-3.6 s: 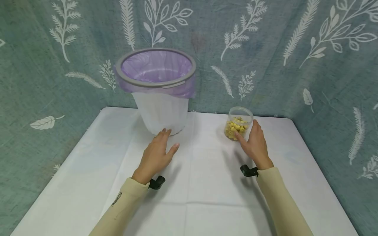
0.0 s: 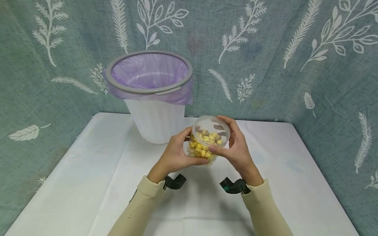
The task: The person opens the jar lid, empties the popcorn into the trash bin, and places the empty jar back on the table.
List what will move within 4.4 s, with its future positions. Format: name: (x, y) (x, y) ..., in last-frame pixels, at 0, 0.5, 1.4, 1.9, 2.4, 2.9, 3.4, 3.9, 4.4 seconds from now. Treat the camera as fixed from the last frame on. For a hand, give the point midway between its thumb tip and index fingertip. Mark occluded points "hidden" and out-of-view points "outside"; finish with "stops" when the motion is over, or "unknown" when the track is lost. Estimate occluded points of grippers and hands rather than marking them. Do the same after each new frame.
clear round jar lid: (211, 130) (209, 135) (210, 130) (210, 131) (211, 127) (212, 133) (208, 123) (210, 128) (208, 124)
yellow popcorn: (205, 146) (203, 151) (203, 147) (204, 147) (202, 140) (206, 152) (201, 139) (204, 144) (203, 140)
right hand: (205, 130) (208, 133) (208, 129) (211, 129) (208, 127) (210, 131) (213, 124) stops

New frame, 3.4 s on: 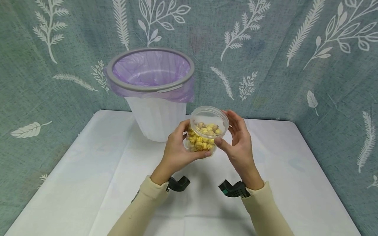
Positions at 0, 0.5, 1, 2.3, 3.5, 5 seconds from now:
clear plastic jar: (205, 133) (208, 138) (207, 135) (204, 135) (201, 134) (190, 132)
clear round jar lid: (210, 121) (212, 126) (210, 123) (250, 117) (240, 144) (231, 150)
yellow popcorn: (203, 137) (205, 142) (205, 138) (201, 141) (199, 139) (189, 137)
left hand: (197, 137) (199, 141) (197, 138) (193, 139) (190, 137) (179, 135)
right hand: (215, 123) (213, 124) (215, 124) (246, 117) (236, 138) (224, 91)

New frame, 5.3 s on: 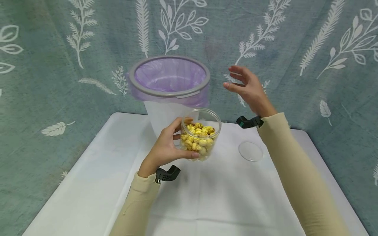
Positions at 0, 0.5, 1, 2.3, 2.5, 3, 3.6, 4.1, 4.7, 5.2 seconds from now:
clear plastic jar: (200, 134) (192, 134) (188, 132) (143, 48) (151, 44) (159, 39) (160, 45) (160, 47) (162, 52) (162, 54)
yellow popcorn: (198, 139) (190, 138) (187, 137) (141, 56) (148, 51) (155, 45) (154, 47) (154, 50) (158, 57) (159, 59)
left hand: (189, 137) (181, 136) (177, 134) (131, 49) (139, 43) (147, 40) (146, 45) (148, 48) (148, 50) (149, 52)
right hand: (220, 76) (196, 74) stops

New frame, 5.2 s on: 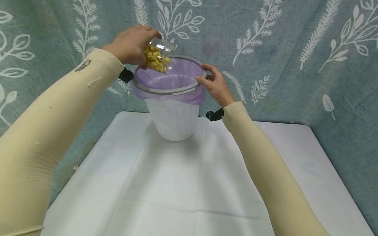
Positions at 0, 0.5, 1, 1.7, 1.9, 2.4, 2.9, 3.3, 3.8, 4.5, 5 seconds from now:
clear plastic jar: (159, 54) (160, 56) (160, 57) (160, 57) (160, 57) (161, 57) (162, 57) (164, 57) (167, 57) (168, 59) (167, 54)
yellow popcorn: (156, 59) (156, 60) (157, 61) (158, 63) (158, 65) (157, 67) (157, 66) (157, 65) (160, 66) hidden hidden
left hand: (146, 53) (148, 54) (148, 54) (148, 54) (148, 53) (149, 52) (152, 46) (155, 47) (159, 47) (161, 49) (157, 48)

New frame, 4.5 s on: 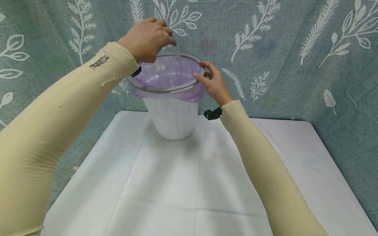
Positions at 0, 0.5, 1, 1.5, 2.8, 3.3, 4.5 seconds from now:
clear plastic jar: (165, 56) (163, 52) (164, 46) (162, 39) (157, 41) (170, 56) (206, 166)
left hand: (157, 46) (153, 46) (152, 46) (152, 45) (149, 43) (161, 61) (196, 170)

